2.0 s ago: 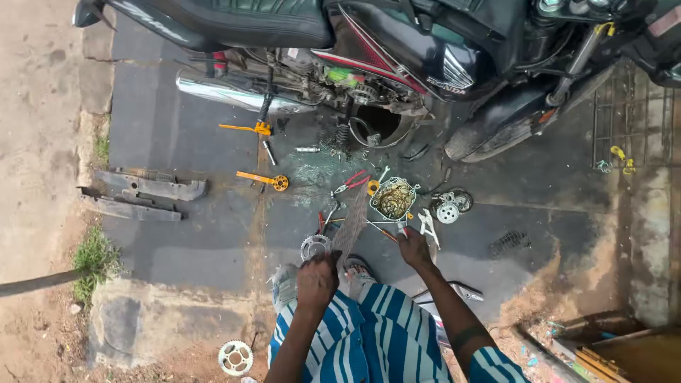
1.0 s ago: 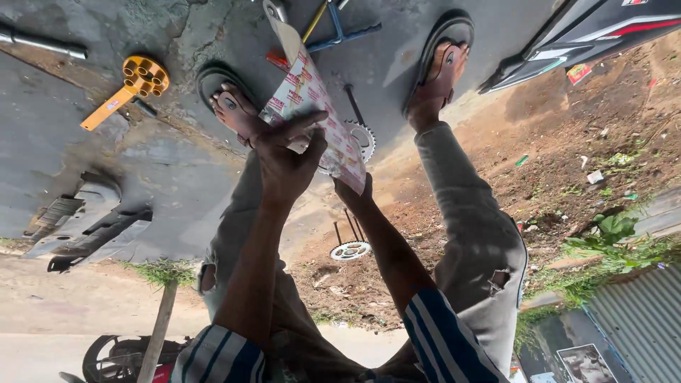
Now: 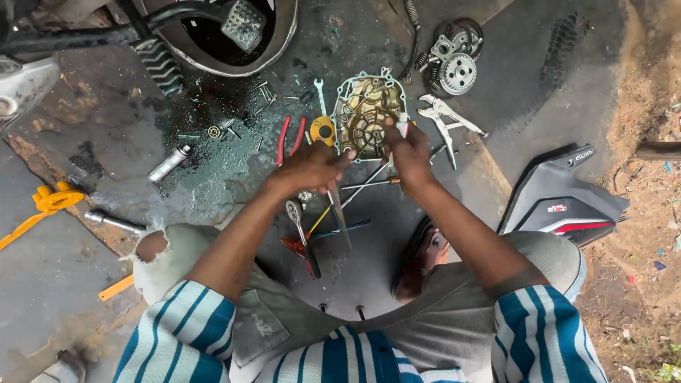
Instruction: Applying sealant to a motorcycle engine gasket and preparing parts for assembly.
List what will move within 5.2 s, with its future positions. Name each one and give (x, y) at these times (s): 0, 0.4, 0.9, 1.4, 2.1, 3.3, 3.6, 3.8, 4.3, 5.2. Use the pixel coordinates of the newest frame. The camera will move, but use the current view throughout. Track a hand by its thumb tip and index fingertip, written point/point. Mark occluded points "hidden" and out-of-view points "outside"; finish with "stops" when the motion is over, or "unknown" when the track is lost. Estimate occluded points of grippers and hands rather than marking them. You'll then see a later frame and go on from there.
red-and-white patterned gasket packet: (338, 207) (390, 109) (525, 90) (532, 24) stops
red-and-white sealant tube: (401, 130) (490, 85) outside outside (429, 109) (413, 93) stops
short metal lever shaft with spring: hidden hidden hidden hidden hidden (413, 1) outside outside outside outside
left hand: (354, 161)/(332, 184) (396, 80)/(399, 94) (494, 134)/(492, 109) outside (352, 135)/(349, 120) (375, 35)/(369, 24) outside outside outside outside
right hand: (388, 122)/(384, 130) (442, 80)/(437, 77) outside outside (408, 113)/(418, 107) outside outside outside outside outside

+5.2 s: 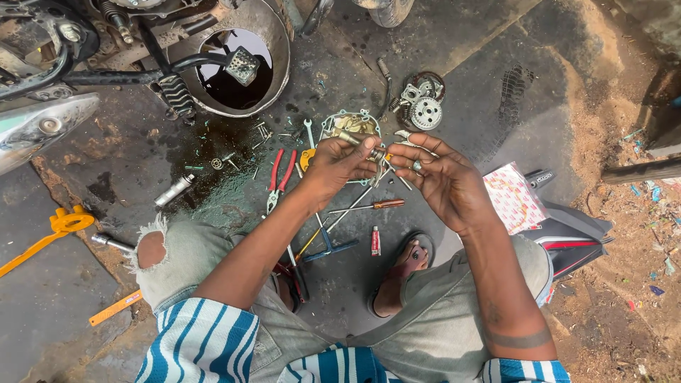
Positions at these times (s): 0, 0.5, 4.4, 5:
short metal lever shaft with spring: (368, 149) (366, 157) (333, 109) hidden
left hand: (371, 143)/(380, 146) (368, 150)/(377, 154) (333, 115)/(325, 115) (347, 73)/(331, 44)
right hand: (426, 158)/(410, 136) (415, 167)/(400, 161) (338, 83)/(333, 99) (372, 71)/(365, 92)

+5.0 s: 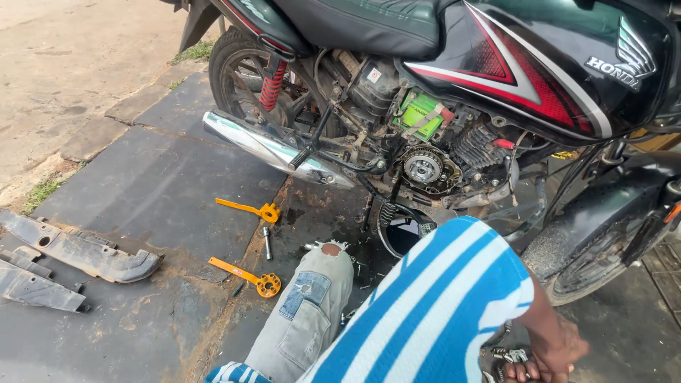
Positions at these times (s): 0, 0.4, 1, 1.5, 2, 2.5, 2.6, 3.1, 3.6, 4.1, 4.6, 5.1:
short metal lever shaft with spring: hidden hidden (509, 361) (514, 377) (496, 362) (495, 374) (496, 375) (494, 350) (488, 360) (492, 369) (495, 372) outside
left hand: (544, 315)/(546, 293) (549, 341)/(560, 312) (502, 355)/(496, 349) (497, 356)/(492, 357) (484, 363)/(497, 359) (494, 342)/(498, 349) (495, 344)/(500, 349) (482, 329)/(488, 335) (471, 345)/(482, 348) (478, 353)/(488, 354) (487, 362)/(496, 359) (488, 374)/(503, 367)

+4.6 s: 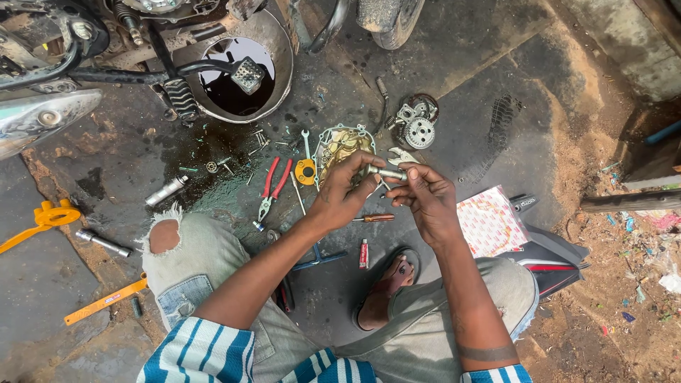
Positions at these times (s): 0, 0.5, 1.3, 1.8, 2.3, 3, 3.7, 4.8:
short metal lever shaft with spring: (387, 173) (399, 183) (414, 186) (401, 196) (405, 170) (382, 163) (415, 179) (391, 172)
metal engine clutch cover: (344, 150) (344, 150) (344, 150) (344, 150) (344, 150) (344, 150) (355, 150) (347, 169)
left hand: (375, 179)/(379, 167) (385, 190)/(388, 168) (389, 200)/(396, 178) (384, 208)/(406, 172) (381, 193)/(395, 175) (378, 192)/(383, 175) (330, 195)/(329, 157) (350, 170)/(346, 171)
right hand: (414, 171)/(402, 170) (396, 190)/(401, 170) (403, 191)/(413, 165) (410, 184)/(400, 170) (419, 170)/(397, 159) (377, 190)/(390, 166) (423, 193)/(422, 177) (397, 182)/(400, 170)

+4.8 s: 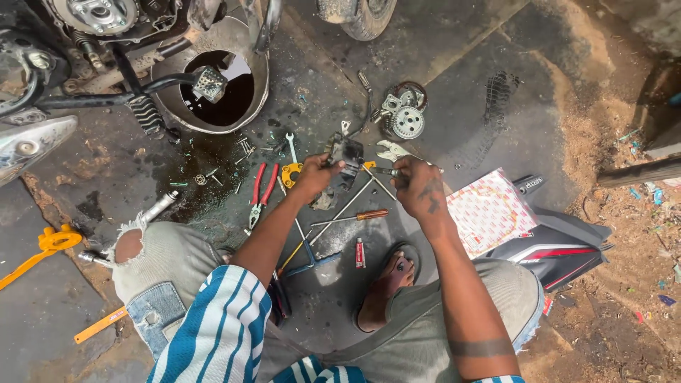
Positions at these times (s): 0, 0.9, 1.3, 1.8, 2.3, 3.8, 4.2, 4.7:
short metal lever shaft with spring: (387, 171) (363, 171) (361, 174) (370, 174) (374, 183) (371, 186) (371, 189) hidden
metal engine clutch cover: (339, 170) (340, 181) (341, 187) (346, 186) (350, 190) (341, 191) (343, 194) (335, 193)
left hand: (345, 166)/(342, 166) (349, 174)/(345, 173) (351, 175)/(349, 174) (356, 179)/(355, 179) (357, 182)/(353, 179) (353, 182)/(352, 185) (353, 182)/(351, 187) (342, 185)/(329, 180)
right hand: (395, 181)/(397, 168) (378, 169)/(367, 160) (377, 169)/(369, 162) (381, 174)/(371, 167) (380, 181)/(376, 175) (388, 195)/(376, 186) (375, 197)/(372, 183) (401, 196)/(404, 188)

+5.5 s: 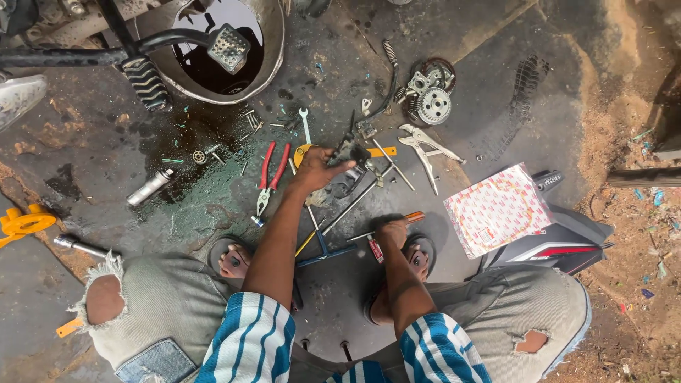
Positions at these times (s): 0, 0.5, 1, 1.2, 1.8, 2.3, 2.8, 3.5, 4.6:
metal engine clutch cover: (343, 172) (352, 175) (335, 161) (327, 160) (324, 153) (321, 153) (314, 138) (302, 128) (330, 171)
long silver T-handle wrench: (359, 198) (374, 189) (437, 135) (406, 176) (406, 169) (394, 165) (385, 152) (380, 185) (350, 245)
left hand: (353, 167)/(336, 157) (355, 169)/(341, 157) (344, 150)/(321, 139) (340, 147)/(323, 144) (335, 138)/(314, 129) (332, 136)/(307, 129) (324, 123)/(301, 117) (295, 94)/(298, 100) (267, 133)/(262, 112)
right hand: (382, 220)/(394, 222) (351, 201)/(353, 206) (427, 168)/(439, 154) (410, 203)/(416, 182) (409, 208)/(415, 187) (402, 203)/(406, 181) (395, 193)/(399, 177) (375, 181)/(370, 187) (342, 103)/(350, 111)

